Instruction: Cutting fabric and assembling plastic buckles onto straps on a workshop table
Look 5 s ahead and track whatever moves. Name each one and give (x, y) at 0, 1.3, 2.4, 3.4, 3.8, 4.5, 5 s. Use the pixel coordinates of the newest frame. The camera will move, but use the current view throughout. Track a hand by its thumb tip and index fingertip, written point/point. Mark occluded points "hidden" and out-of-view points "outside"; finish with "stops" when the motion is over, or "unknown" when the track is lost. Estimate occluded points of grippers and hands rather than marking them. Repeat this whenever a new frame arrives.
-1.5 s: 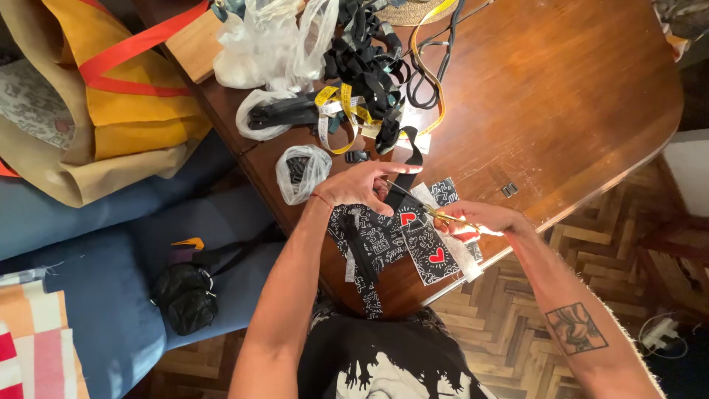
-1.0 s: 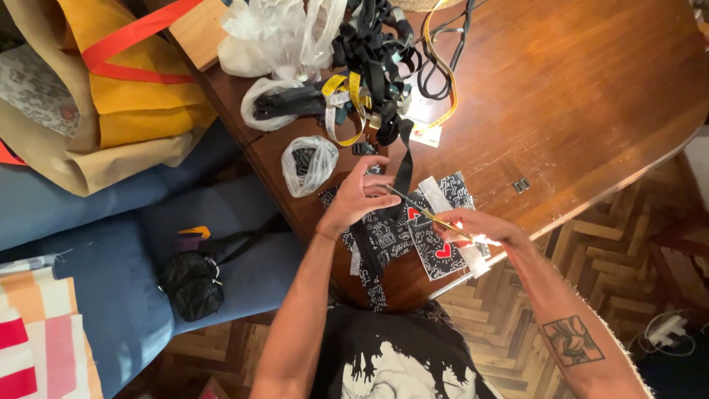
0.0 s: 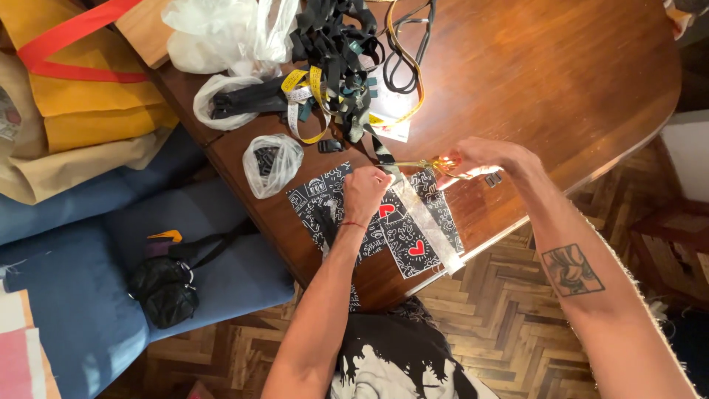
gold-handled scissors: (430, 164) (389, 230) (390, 241) (391, 246) (392, 245) (404, 264) (405, 267)
long black webbing strap: (384, 155) (368, 180) (375, 181) (376, 181) (380, 181) (363, 188) (363, 190)
left hand: (391, 178)/(391, 178) (345, 238)/(366, 197) (336, 242)/(378, 205) (339, 256)/(380, 211) (343, 261)/(387, 214) (356, 227)/(368, 212) (345, 244)/(366, 203)
right hand: (444, 186)/(452, 177) (413, 249)/(413, 257) (407, 265)/(388, 262) (409, 276)/(397, 276) (409, 275)/(394, 274) (423, 288)/(415, 294) (421, 288)/(425, 292)

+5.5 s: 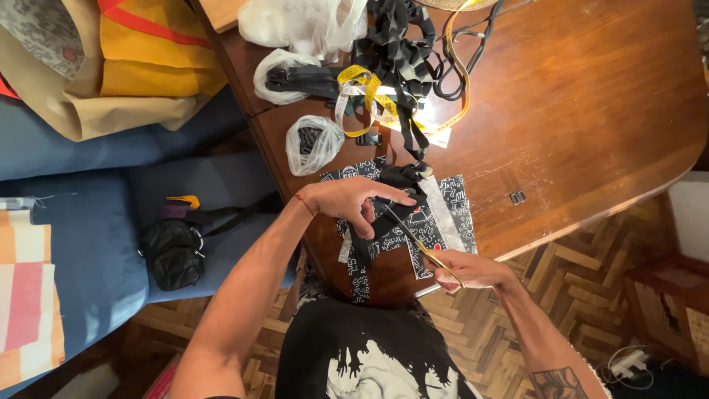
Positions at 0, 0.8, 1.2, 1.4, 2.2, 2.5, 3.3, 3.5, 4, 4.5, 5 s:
gold-handled scissors: (423, 248) (418, 247) (419, 248) (420, 247) (456, 228) (513, 178) (490, 158) stops
long black webbing strap: (403, 184) (406, 183) (411, 182) (414, 185) (409, 162) stops
short black webbing piece: hidden hidden hidden hidden hidden (385, 189) (415, 207) (424, 215) (442, 228) (416, 224) (418, 231)
left hand: (372, 239)/(412, 204) (375, 243)/(420, 205) (375, 245)/(419, 207) (380, 249)/(425, 206) (390, 218)/(415, 176) (384, 195)/(387, 186) (417, 212)/(409, 210) (427, 221)/(424, 210) (442, 227)/(441, 223) (417, 230)/(416, 222) (424, 240)/(419, 224)
right hand: (434, 275)/(420, 277) (427, 276)/(424, 278) (431, 278)/(423, 279) (430, 279)/(427, 277) (451, 259)/(443, 253) (485, 196)/(501, 198) (418, 222)/(427, 200) (426, 221)/(430, 206) (441, 228)/(450, 209) (516, 195)/(533, 185) (509, 201)/(519, 194)

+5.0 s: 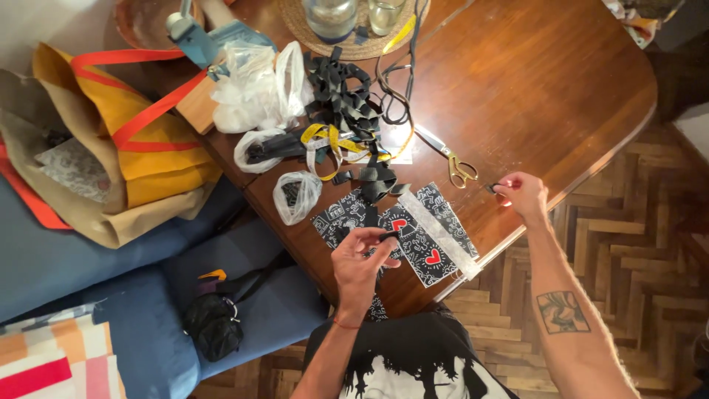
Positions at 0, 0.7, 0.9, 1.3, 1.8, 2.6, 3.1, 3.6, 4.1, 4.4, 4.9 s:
short black webbing piece: (389, 236) (414, 246) (417, 250) (424, 258) (424, 267) (429, 270) (429, 259) (444, 265) (434, 273) (429, 279) (437, 278)
small black plastic strap loop: (491, 187) (420, 263) (422, 267) (426, 270) (425, 274) (432, 275) (431, 261) hidden hidden hidden hidden
left hand: (396, 242)/(388, 230) (410, 247)/(408, 230) (417, 252)/(412, 234) (425, 261)/(418, 242) (412, 273)/(423, 255) (425, 291)/(425, 264) (420, 276)/(418, 259) (435, 284)/(430, 271) (423, 274)/(422, 265) (422, 274)/(421, 274) (426, 278)/(424, 279)
right hand: (492, 190)/(499, 181) (433, 273)/(427, 274) (436, 274)/(433, 280) (440, 279)/(436, 283) (437, 286)/(433, 281) (438, 284)/(444, 274) (432, 271)/(438, 252) (444, 277)/(454, 262) (431, 275)/(427, 263) (421, 291)/(420, 263) (429, 294)/(428, 262)

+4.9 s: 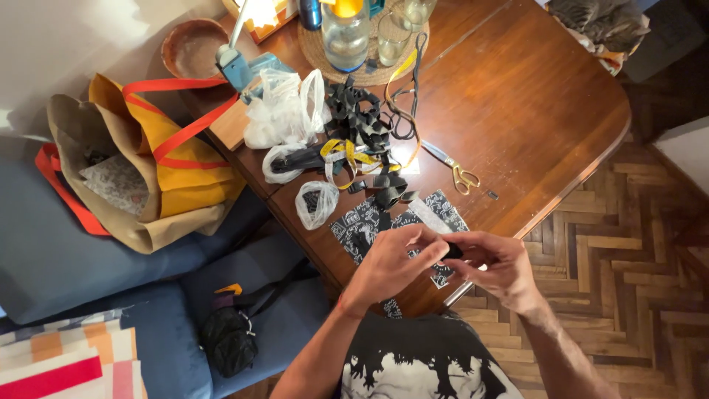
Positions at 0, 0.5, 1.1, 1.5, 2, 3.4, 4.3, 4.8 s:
short black webbing piece: (452, 250) (447, 253) (448, 247) (439, 238) (442, 245) (460, 259) (462, 246) (459, 251)
small black plastic strap loop: hidden hidden hidden (444, 238) (446, 245) (467, 258) (467, 250) (463, 252)
left hand: (443, 248)/(441, 252) (439, 251)/(438, 253) (444, 247)/(444, 254) (440, 250)/(439, 250) (445, 250)/(439, 249) (461, 274)/(417, 257) (452, 255)/(452, 249) (437, 241)/(443, 244)
right hand: (445, 268)/(443, 240) (439, 265)/(436, 239) (454, 260)/(441, 234) (451, 244)/(445, 225) (463, 243)/(456, 234) (479, 250)/(477, 261) (454, 269)/(473, 247) (454, 268)/(467, 268)

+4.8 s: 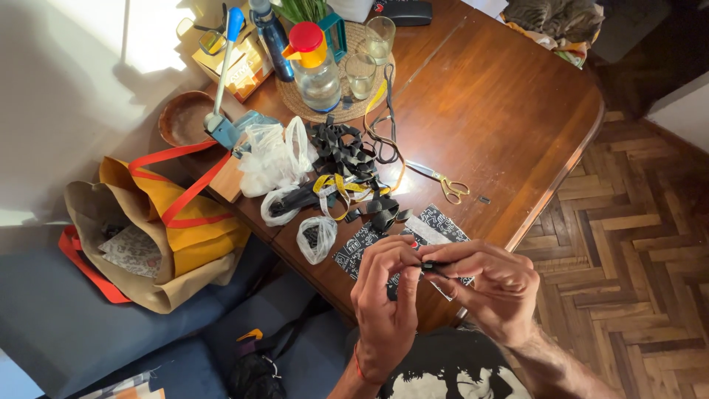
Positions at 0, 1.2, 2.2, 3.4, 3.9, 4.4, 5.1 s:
short black webbing piece: (431, 267) (303, 238) hidden hidden hidden hidden hidden
bundle of black zippers: (295, 199) (295, 199) (295, 199) (295, 195) (320, 199) stops
left hand: (408, 261)/(416, 263) (311, 253)/(313, 249) (310, 232)/(305, 229) (280, 215)/(274, 200) (261, 215)/(264, 202) (274, 213)/(265, 203) (285, 226)/(278, 211)
right hand: (431, 283)/(441, 282) (382, 297)/(379, 291) (342, 261)/(339, 259) (297, 224)/(294, 219) (320, 213)/(323, 215) (303, 224)/(302, 222) (304, 227)/(306, 229)

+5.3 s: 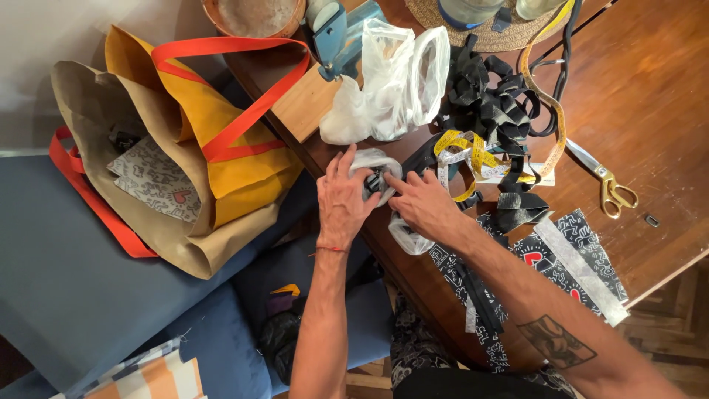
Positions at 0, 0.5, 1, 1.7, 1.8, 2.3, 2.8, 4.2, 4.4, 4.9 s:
short black webbing piece: hidden (388, 198) (388, 197) (423, 223) (436, 241) (484, 303) (563, 377) outside outside outside
black plastic buckle: hidden hidden hidden (406, 231) (426, 249) (459, 315) (529, 375) outside outside (497, 377)
left hand: (378, 196)/(369, 174) (395, 200)/(373, 188) (356, 185)/(356, 168) (418, 238)/(408, 230) (431, 260)/(422, 247) (463, 327)/(452, 315) (524, 388)/(503, 349) outside/(554, 386) outside/(543, 372) (503, 382)/(503, 357)
right hand: (398, 208)/(401, 210) (393, 203)/(389, 193) (388, 206)/(387, 195) (425, 222)/(421, 215) (440, 242)/(436, 234) (496, 308)/(487, 299) (573, 395)/(567, 384) outside outside outside/(620, 387)

